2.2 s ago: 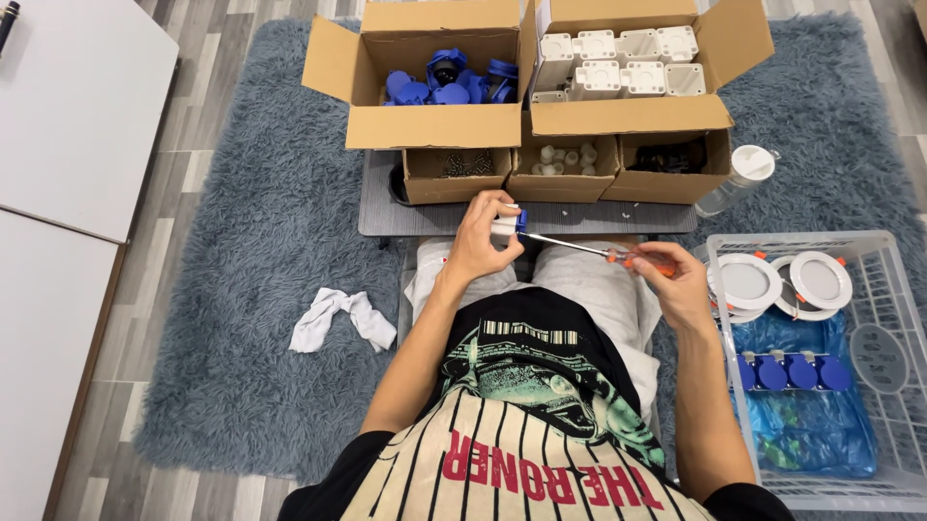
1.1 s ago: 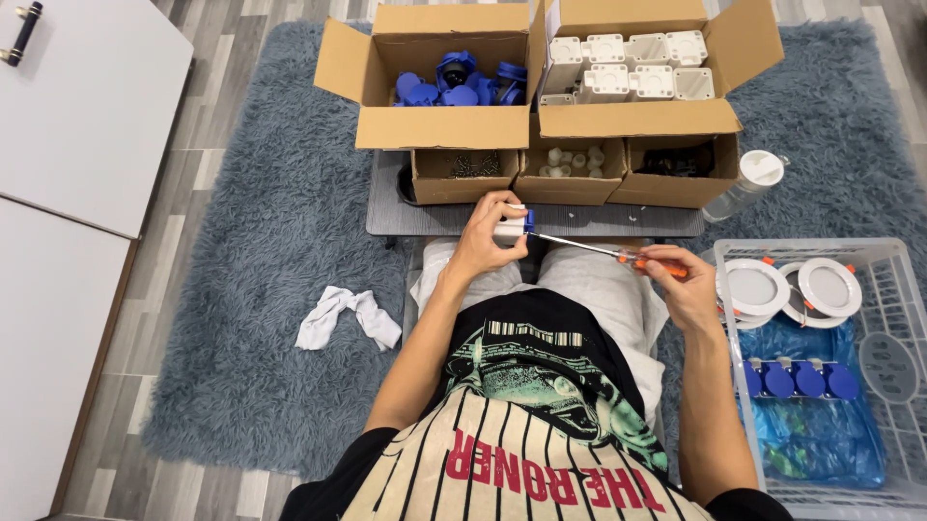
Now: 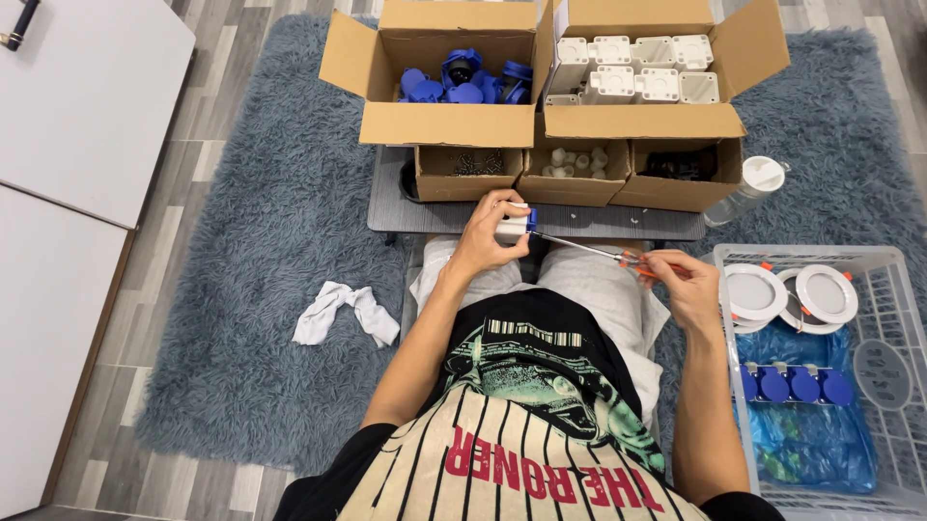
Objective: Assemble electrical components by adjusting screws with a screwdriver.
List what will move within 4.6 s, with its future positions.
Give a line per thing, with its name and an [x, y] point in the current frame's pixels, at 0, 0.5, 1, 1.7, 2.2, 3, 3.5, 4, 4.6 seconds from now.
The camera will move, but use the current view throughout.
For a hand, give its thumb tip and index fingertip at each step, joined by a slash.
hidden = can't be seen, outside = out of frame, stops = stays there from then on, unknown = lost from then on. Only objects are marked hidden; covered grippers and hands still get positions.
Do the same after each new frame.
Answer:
orange-handled screwdriver: [613, 255] [612, 255] [619, 252] [625, 246] [626, 236] [620, 247] stops
left hand: [529, 239]/[528, 214] [529, 238]/[528, 213] [532, 231]/[530, 211] [501, 189]/[500, 179] [521, 241]/[529, 199] [540, 248]/[533, 224] [536, 233]/[534, 226] stops
right hand: [651, 257]/[648, 257] [654, 254]/[647, 249] [651, 266]/[657, 252] [661, 263]/[667, 246] [681, 249]/[676, 238] [674, 248]/[666, 243] stops

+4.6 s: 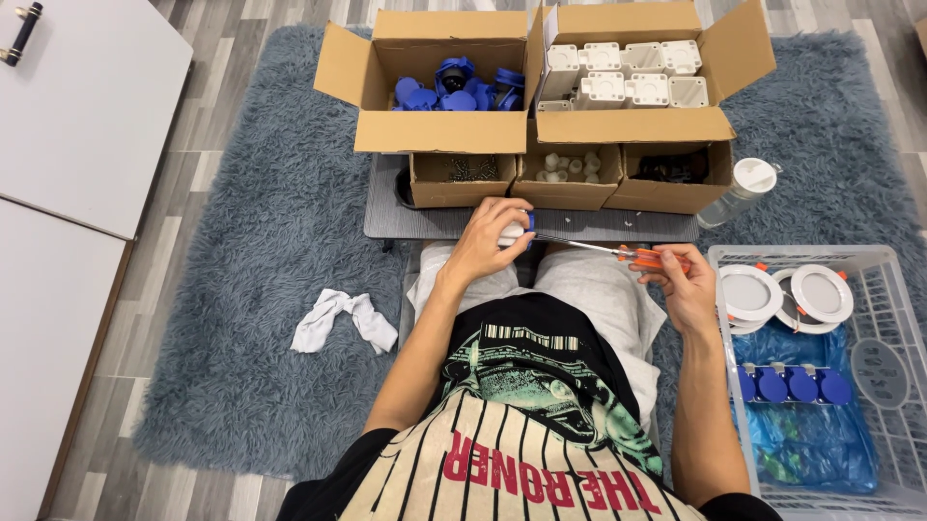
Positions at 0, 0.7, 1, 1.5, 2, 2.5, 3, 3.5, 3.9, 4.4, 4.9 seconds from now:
right hand: [668, 251]/[659, 245] [666, 252]/[652, 248] [667, 253]/[652, 248] [667, 252]/[651, 249] [665, 252]/[649, 249] [667, 249]/[646, 255] [642, 265]/[644, 250] [649, 252]/[641, 246] [654, 246]/[634, 250] [637, 260]/[639, 248] [633, 263]/[643, 246]

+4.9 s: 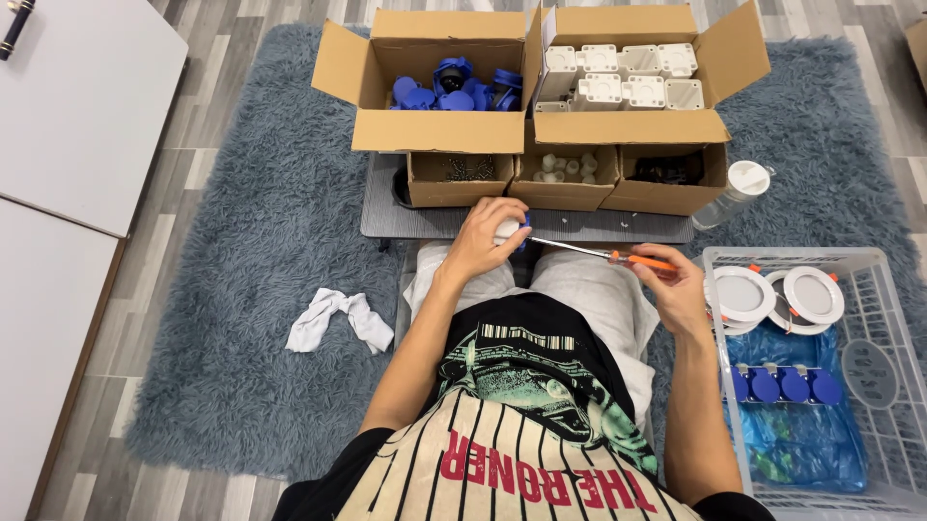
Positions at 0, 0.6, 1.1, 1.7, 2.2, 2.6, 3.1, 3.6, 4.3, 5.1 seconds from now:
orange-handled screwdriver: [605, 255] [605, 257] [607, 256] [603, 261] [602, 260] [603, 259] [610, 261] [623, 252] [620, 244] [613, 253]
left hand: [529, 230]/[524, 223] [529, 231]/[524, 224] [529, 231]/[524, 223] [529, 232]/[524, 224] [524, 242]/[525, 223] [522, 244]/[525, 223] [526, 243]/[526, 222] [516, 212]/[519, 209] [525, 247]/[517, 206] [526, 244]/[517, 230]
right hand: [629, 265]/[639, 248] [636, 261]/[634, 250] [640, 263]/[640, 249] [651, 251]/[635, 257] [654, 250]/[637, 255] [631, 271]/[633, 253] [643, 274]/[648, 262] [663, 267]/[664, 257] [665, 261]/[666, 245] [671, 256]/[664, 249]

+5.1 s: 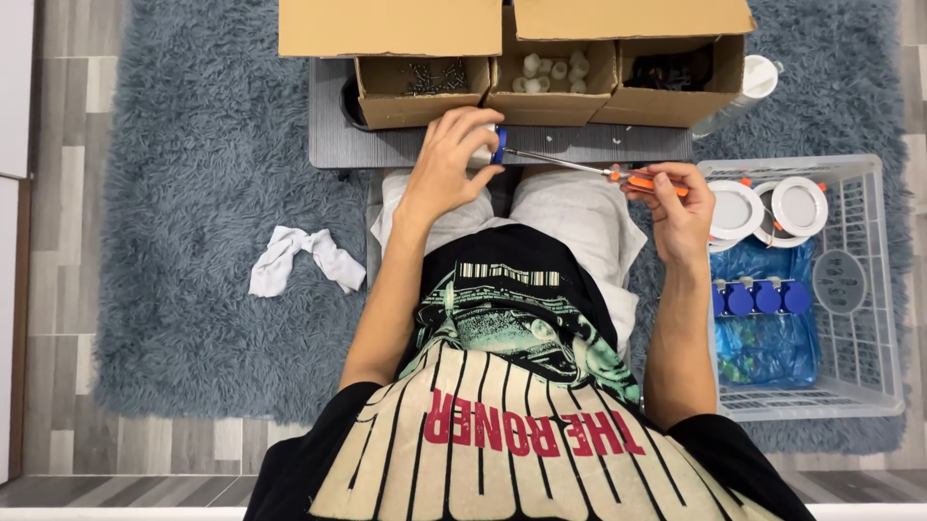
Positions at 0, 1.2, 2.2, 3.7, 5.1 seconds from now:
left hand: [502, 169]/[491, 153] [498, 166]/[502, 150] [494, 164]/[506, 149] [497, 163]/[507, 144] [510, 146]/[515, 137]
right hand: [664, 174]/[657, 165] [647, 168]/[622, 166] [625, 175]/[618, 167] [640, 166]/[626, 168] [653, 171]/[641, 166]

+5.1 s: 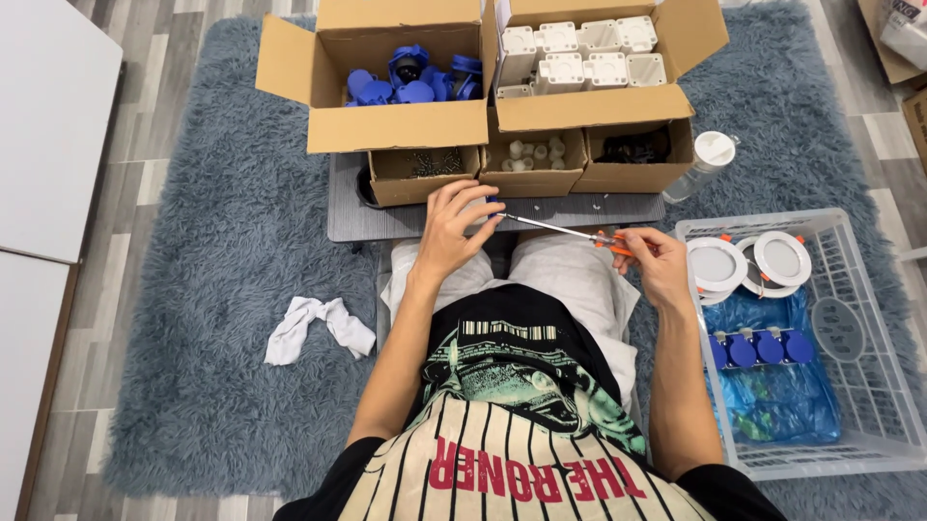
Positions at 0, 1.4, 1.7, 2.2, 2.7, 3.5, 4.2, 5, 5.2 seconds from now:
left hand: [500, 216]/[504, 208] [484, 234]/[482, 201] [478, 235]/[487, 196] [498, 234]/[495, 217] [496, 234]/[497, 222] [493, 236]/[498, 225] [491, 237]/[497, 225] [494, 237]/[496, 226] [498, 234]/[497, 225]
right hand: [631, 233]/[620, 229] [630, 237]/[625, 220] [641, 231]/[632, 219] [642, 231]/[634, 225] [634, 235]/[627, 228] [603, 251]/[609, 229] [617, 232]/[605, 227] [614, 242]/[611, 238] [623, 241]/[620, 236]

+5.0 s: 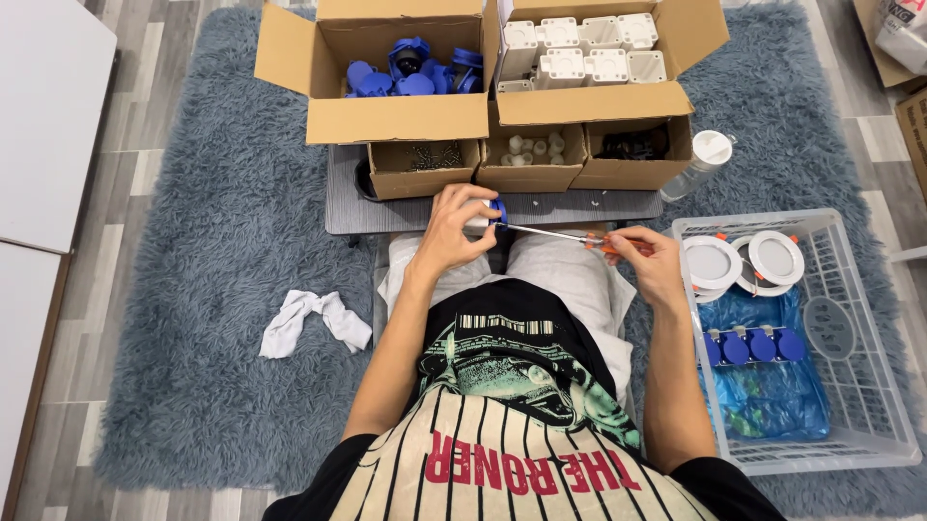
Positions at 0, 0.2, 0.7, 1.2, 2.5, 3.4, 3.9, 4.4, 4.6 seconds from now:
orange-handled screwdriver: [579, 239] [586, 238] [586, 236] [552, 263] [513, 284] stops
blue socket cover: [498, 214] [499, 215] [495, 210] [499, 211] [488, 215] [484, 214] [489, 229] [499, 246] [509, 249]
left hand: [494, 230]/[497, 219] [499, 227]/[497, 218] [492, 210]/[496, 207] [455, 178]/[449, 184] [496, 239]/[499, 201] [492, 235]/[491, 202] [511, 243]/[492, 219] [522, 264]/[501, 238] [529, 269]/[508, 242]
right hand: [613, 238]/[611, 234] [622, 237]/[619, 232] [624, 238]/[618, 232] [585, 258]/[583, 251] [541, 290]/[538, 277] [541, 290]/[538, 278] [539, 294]/[536, 279] [549, 262]/[545, 251] [549, 247]/[542, 229]

